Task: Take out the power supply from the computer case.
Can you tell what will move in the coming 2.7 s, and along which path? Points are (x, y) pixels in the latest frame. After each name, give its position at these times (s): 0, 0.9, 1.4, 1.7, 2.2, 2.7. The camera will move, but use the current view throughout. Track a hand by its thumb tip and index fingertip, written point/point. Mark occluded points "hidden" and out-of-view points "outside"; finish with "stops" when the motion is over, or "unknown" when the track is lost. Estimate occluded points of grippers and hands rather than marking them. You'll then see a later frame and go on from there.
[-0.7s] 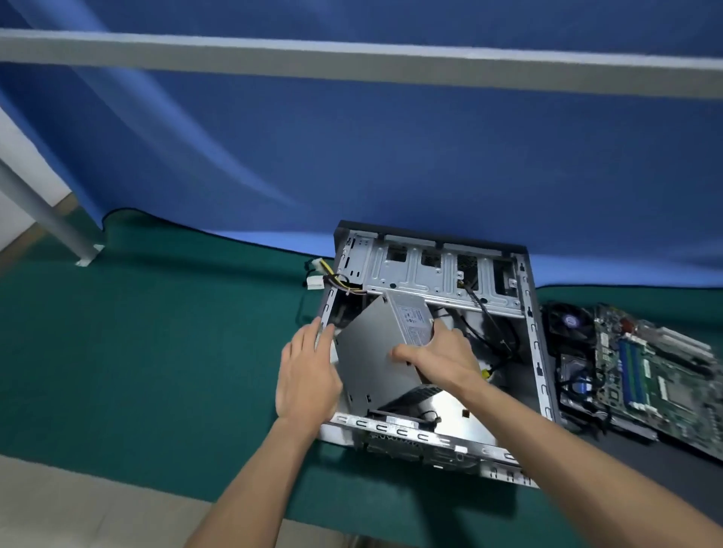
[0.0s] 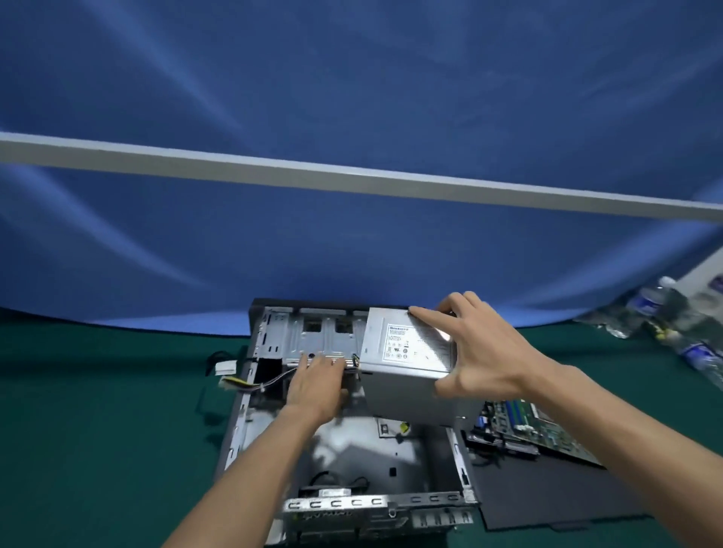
gray metal power supply: (412, 364) (519, 350) (593, 382) (569, 392) (545, 387) (557, 388)
left hand: (334, 382)/(340, 356) (488, 315)/(482, 329) (580, 358)/(577, 350) (550, 369)/(532, 369) (524, 364)/(521, 381) (515, 382)/(512, 395)
right hand: (432, 386)/(406, 304) (540, 378)/(534, 323) (596, 369)/(585, 383) (584, 375)/(574, 388) (559, 371)/(556, 382) (579, 375)/(581, 375)

